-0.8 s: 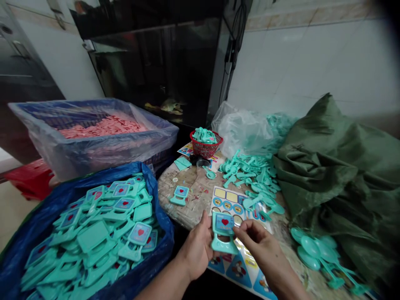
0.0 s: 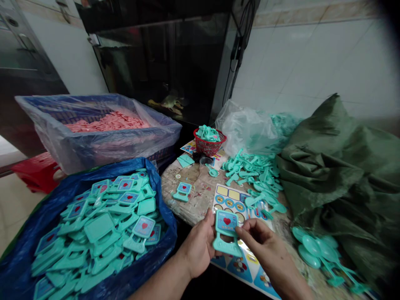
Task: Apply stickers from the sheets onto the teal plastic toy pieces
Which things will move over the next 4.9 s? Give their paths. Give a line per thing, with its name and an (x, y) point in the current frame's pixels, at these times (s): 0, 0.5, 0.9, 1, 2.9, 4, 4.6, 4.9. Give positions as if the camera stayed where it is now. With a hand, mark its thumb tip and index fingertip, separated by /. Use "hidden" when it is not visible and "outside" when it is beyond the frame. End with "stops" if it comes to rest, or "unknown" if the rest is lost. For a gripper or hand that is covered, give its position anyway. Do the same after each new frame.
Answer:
teal toy monitor piece: (226, 232) (222, 236) (226, 237) (217, 229) (198, 199) stops
teal toy monitor piece: hidden hidden hidden hidden (250, 248) (227, 225) (226, 225) (225, 228)
blue heart sticker: (227, 222) (225, 227) (230, 229) (220, 221) hidden hidden hidden hidden
left hand: (212, 209)/(234, 216) (228, 225)/(232, 219) (230, 229)/(234, 220) (222, 220)/(224, 212) (243, 240)/(237, 218) (226, 213)/(227, 212) (231, 216)/(230, 216) (230, 220)/(229, 218)
right hand: (237, 226)/(242, 234) (233, 240)/(240, 244) (232, 238)/(237, 239) (237, 237)/(242, 243) (273, 234)/(271, 245) (262, 201)/(257, 206) (258, 203)/(257, 206) (256, 202)/(256, 206)

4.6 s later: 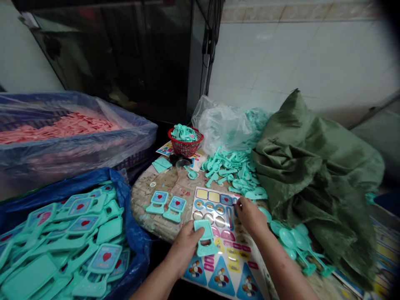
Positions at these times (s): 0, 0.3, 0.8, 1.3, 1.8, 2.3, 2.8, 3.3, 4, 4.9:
teal toy monitor piece: (204, 237) (203, 239) (204, 240) (203, 240) (203, 240) (202, 257) (202, 268) (201, 282) (204, 283) (202, 287)
blue heart sticker: (226, 200) (226, 200) (226, 200) (228, 195) (244, 180) (206, 249) hidden hidden (202, 276) (199, 278)
left hand: (209, 226)/(209, 224) (208, 230)/(209, 226) (208, 231)/(209, 229) (208, 232)/(209, 228) (207, 233)/(207, 229) (191, 226)/(208, 234) unknown
right hand: (238, 203)/(237, 206) (236, 202)/(236, 205) (233, 203)/(235, 206) (231, 195)/(237, 201) (249, 186)/(256, 196) (222, 259)/(229, 264) unknown

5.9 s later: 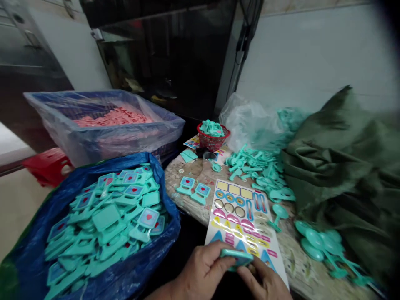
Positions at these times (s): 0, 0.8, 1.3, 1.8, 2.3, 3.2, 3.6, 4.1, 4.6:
teal toy monitor piece: (237, 257) (196, 185) stops
teal toy tool with handle: hidden hidden hidden (229, 220) (210, 236) (210, 225) stops
left hand: (233, 258)/(240, 255) (195, 195)/(196, 187) (211, 230)/(218, 230) (232, 233)/(226, 212) (211, 224)/(216, 222) (213, 214)/(216, 213) stops
right hand: (238, 265)/(240, 273) (286, 211)/(282, 216) (286, 202)/(285, 204) (238, 229)/(238, 232) (228, 238)/(225, 245) (226, 210)/(227, 213) (222, 209)/(225, 212) (221, 210)/(224, 213) (226, 209)/(227, 212)

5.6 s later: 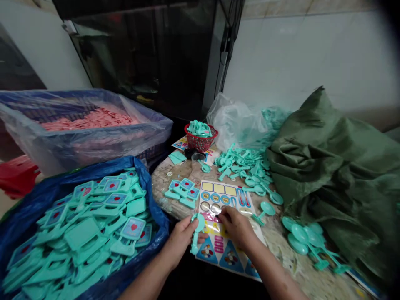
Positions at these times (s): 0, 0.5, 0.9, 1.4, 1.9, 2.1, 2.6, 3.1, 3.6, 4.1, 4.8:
right hand: (222, 214)/(221, 218) (219, 218)/(219, 221) (219, 218)/(219, 221) (219, 218)/(219, 221) (219, 220)/(220, 223) (219, 220)/(220, 223) (218, 220)/(219, 223) (218, 218)/(219, 221) (217, 215)/(217, 218) (212, 215)/(217, 219) (226, 226)/(231, 236)

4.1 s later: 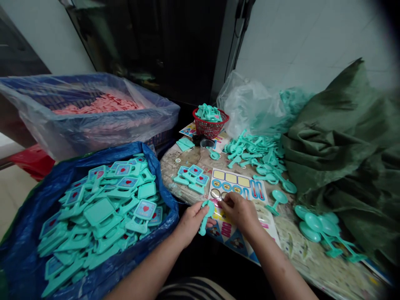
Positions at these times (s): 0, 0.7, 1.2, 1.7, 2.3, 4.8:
teal toy tool with handle: (207, 215) (212, 217) (229, 227) (229, 228) (229, 229) (196, 174)
pink semicircle sticker: hidden (232, 211) (230, 219) (226, 218) (227, 219) hidden
left hand: (212, 205)/(214, 204) (213, 209)/(218, 205) (229, 223)/(229, 215) (229, 226)/(228, 219) (229, 227)/(228, 220) (220, 237)/(229, 239)
right hand: (221, 201)/(226, 205) (237, 211)/(242, 221) (236, 221)/(242, 230) (233, 223)/(241, 229) (233, 222)/(240, 228) (274, 172)/(274, 177)

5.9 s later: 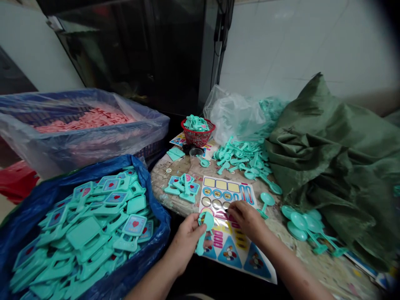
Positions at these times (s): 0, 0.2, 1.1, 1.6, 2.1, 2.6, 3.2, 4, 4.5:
teal toy tool with handle: (204, 231) (204, 221) (204, 219) (204, 220) (204, 220) (209, 223) (220, 236) (220, 236) (216, 239)
pink semicircle sticker: hidden hidden hidden (219, 215) (221, 216) (229, 221) (221, 226) (219, 226) (216, 228)
left hand: (209, 223)/(207, 218) (209, 214)/(205, 208) (210, 213)/(204, 208) (210, 212)/(204, 208) (210, 213)/(204, 208) (209, 215)/(211, 206) (218, 229)/(219, 221) (218, 231)/(218, 224) (218, 229)/(216, 229)
right hand: (230, 208)/(229, 211) (229, 209)/(230, 213) (227, 210)/(229, 214) (223, 211)/(228, 213) (223, 218)/(232, 222) (232, 218)/(236, 228) (226, 222)/(231, 231) (224, 223)/(231, 230) (219, 230)/(229, 229)

